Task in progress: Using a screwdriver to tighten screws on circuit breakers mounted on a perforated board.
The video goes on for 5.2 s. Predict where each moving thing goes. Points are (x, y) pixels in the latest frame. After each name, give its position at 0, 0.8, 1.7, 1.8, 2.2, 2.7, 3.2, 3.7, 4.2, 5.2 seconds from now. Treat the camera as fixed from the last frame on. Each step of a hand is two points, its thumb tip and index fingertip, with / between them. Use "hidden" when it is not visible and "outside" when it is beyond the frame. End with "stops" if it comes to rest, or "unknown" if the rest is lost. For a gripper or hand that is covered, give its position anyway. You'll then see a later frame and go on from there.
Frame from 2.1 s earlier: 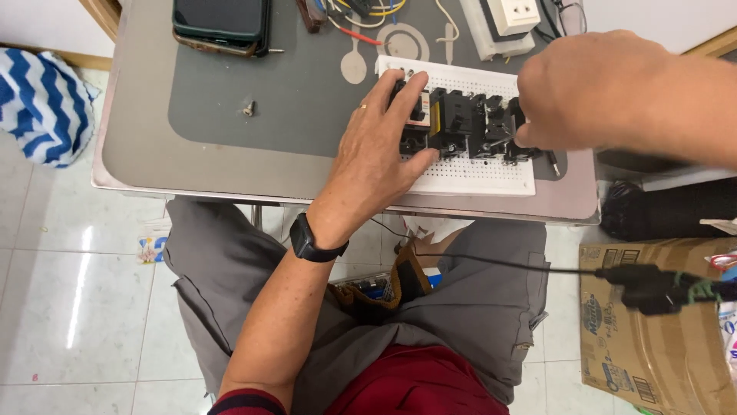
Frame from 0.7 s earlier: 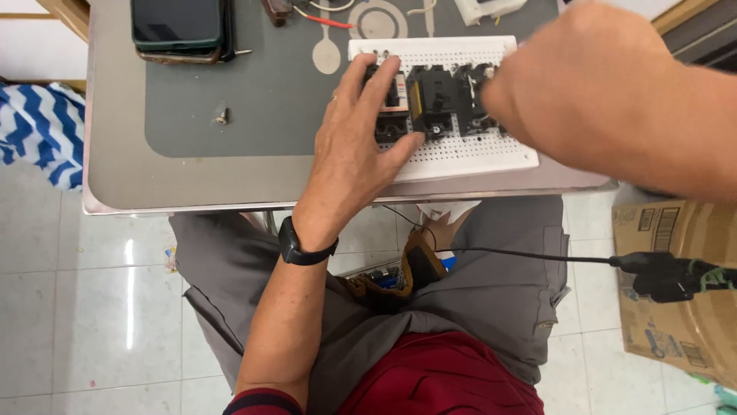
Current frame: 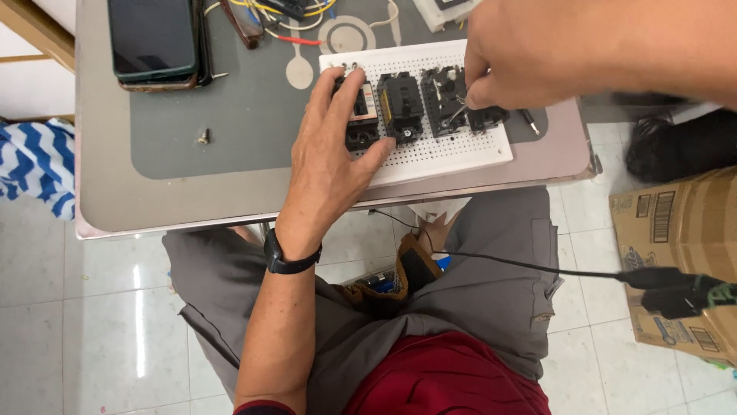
blue-handled screwdriver: (472, 101) hidden (480, 99) (479, 100) (472, 105) (477, 87) (487, 92) (463, 100) (467, 106) (467, 110)
right hand: (470, 97)/(488, 94) (464, 110)/(517, 100) (492, 103)/(500, 95) (496, 108)/(500, 94) (483, 113)/(506, 96) (487, 81)/(501, 73) (496, 112)/(472, 76) (482, 82)/(527, 94) (496, 99)/(495, 93) (471, 108)/(518, 109)

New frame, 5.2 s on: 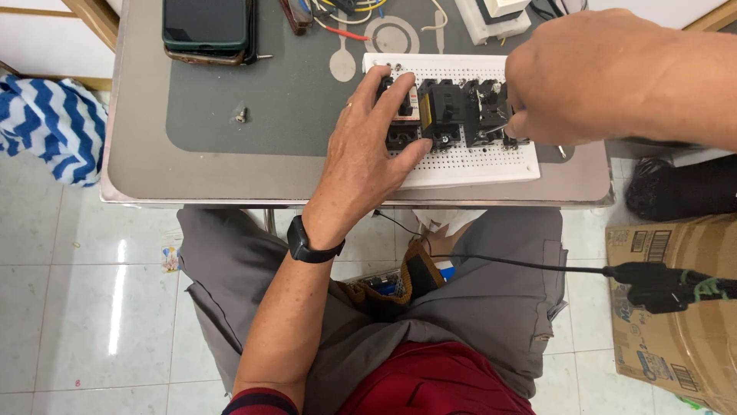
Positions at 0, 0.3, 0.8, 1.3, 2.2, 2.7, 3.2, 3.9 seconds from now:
left hand: (422, 142)/(411, 78) (422, 144)/(413, 81) (421, 143)/(412, 82) (424, 144)/(414, 82) (422, 144)/(412, 80) (421, 145)/(409, 81) (340, 105)/(328, 86) (230, 117)/(221, 124)
right hand: (514, 122)/(559, 130) (540, 109)/(541, 131) (500, 119)/(554, 106) (511, 122)/(534, 119) (499, 113)/(560, 103) (518, 118)/(537, 137) (547, 122)/(552, 121) (522, 118)/(572, 117)

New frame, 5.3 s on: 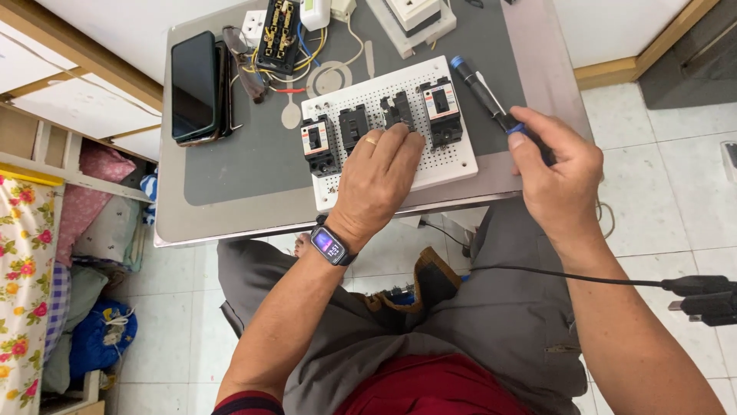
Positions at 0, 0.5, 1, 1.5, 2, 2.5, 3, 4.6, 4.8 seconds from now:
blue-handled screwdriver: (521, 134) (524, 132) (529, 111) (482, 107) (439, 119) (413, 114) (389, 117) hidden (379, 109)
small metal screw: (200, 181) (200, 181) (200, 181) (200, 181) (200, 181) (200, 181) (200, 181) hidden (406, 145)
left hand: (410, 135)/(417, 139) (429, 138)/(417, 145) (387, 154)/(386, 138) (400, 146)/(393, 151) (401, 149)/(394, 148) (384, 165)/(373, 161) (251, 174)/(246, 164) (251, 181)/(257, 177) (252, 178)/(258, 176)
right hand: (517, 136)/(512, 112) (516, 133)/(531, 127) (542, 115)/(568, 84) (491, 80)/(510, 31) (444, 101)/(430, 62) (416, 94)/(390, 65) (388, 106)/(346, 89) unknown

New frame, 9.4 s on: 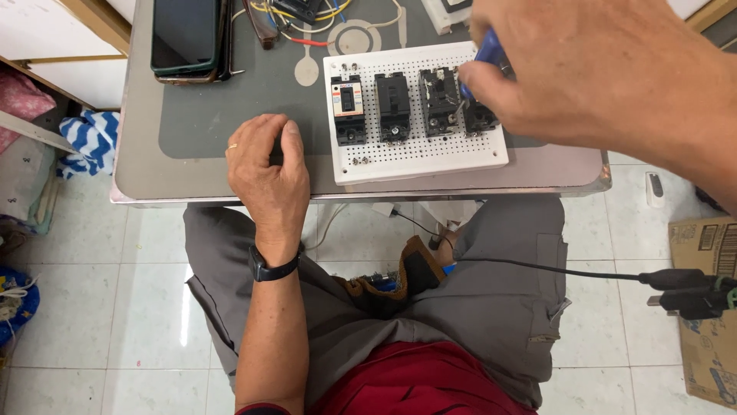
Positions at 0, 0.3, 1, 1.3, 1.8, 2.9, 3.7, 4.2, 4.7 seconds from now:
blue-handled screwdriver: (478, 66) (474, 74) (490, 68) (482, 56) (488, 62) (500, 54) (493, 52) (479, 58) (498, 62)
black precision screwdriver with blue cap: (539, 130) (539, 130) (539, 130) (539, 130) (539, 130) (539, 130) (539, 130) (539, 130) (553, 60)
left hand: (286, 127)/(294, 130) (286, 127)/(295, 128) (288, 125)/(297, 129) (315, 135)/(303, 112) (380, 182)/(329, 97) (501, 82)/(509, 68) (497, 80)/(500, 63) (489, 80)/(483, 87) (503, 83)/(482, 85)
right hand: (465, 66)/(524, 66) (473, 84)/(504, 71) (475, 61)/(469, 39) (475, 20)/(474, 18) (473, 47)/(460, 18) (504, 29)/(452, 2) (521, 42)/(468, 21) (536, 70)/(532, 43) (552, 73)/(544, 24)

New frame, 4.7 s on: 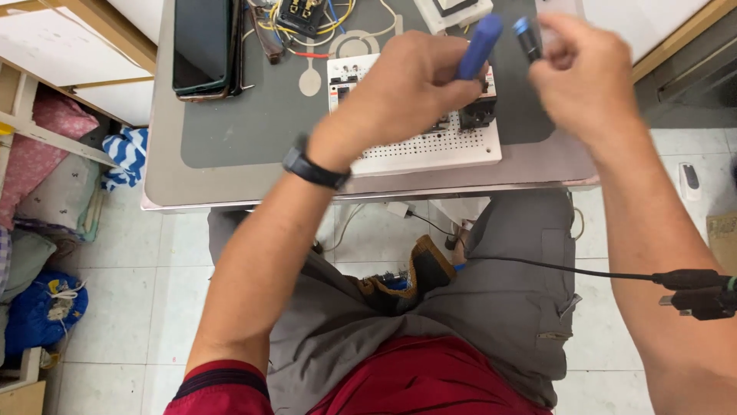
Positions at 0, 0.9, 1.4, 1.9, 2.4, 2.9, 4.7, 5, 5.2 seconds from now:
blue-handled screwdriver: (470, 67) (442, 53) (411, 25) (244, 99) (294, 114) hidden (304, 89) stops
black precision screwdriver with blue cap: (536, 60) (533, 67) (521, 71) (484, 78) (451, 82) (446, 77) hidden (459, 78) (464, 71)
left hand: (477, 86)/(456, 90) (467, 53)/(426, 87) (448, 26)/(435, 36) (254, 75)/(260, 117) (305, 114)/(287, 115) (364, 145)/(335, 81) stops
right hand: (540, 72)/(529, 25) (539, 48)/(562, 6) (518, 55)/(542, 16) (481, 62)/(497, 24) (469, 59)/(436, 17) (466, 58)/(437, 37) unknown

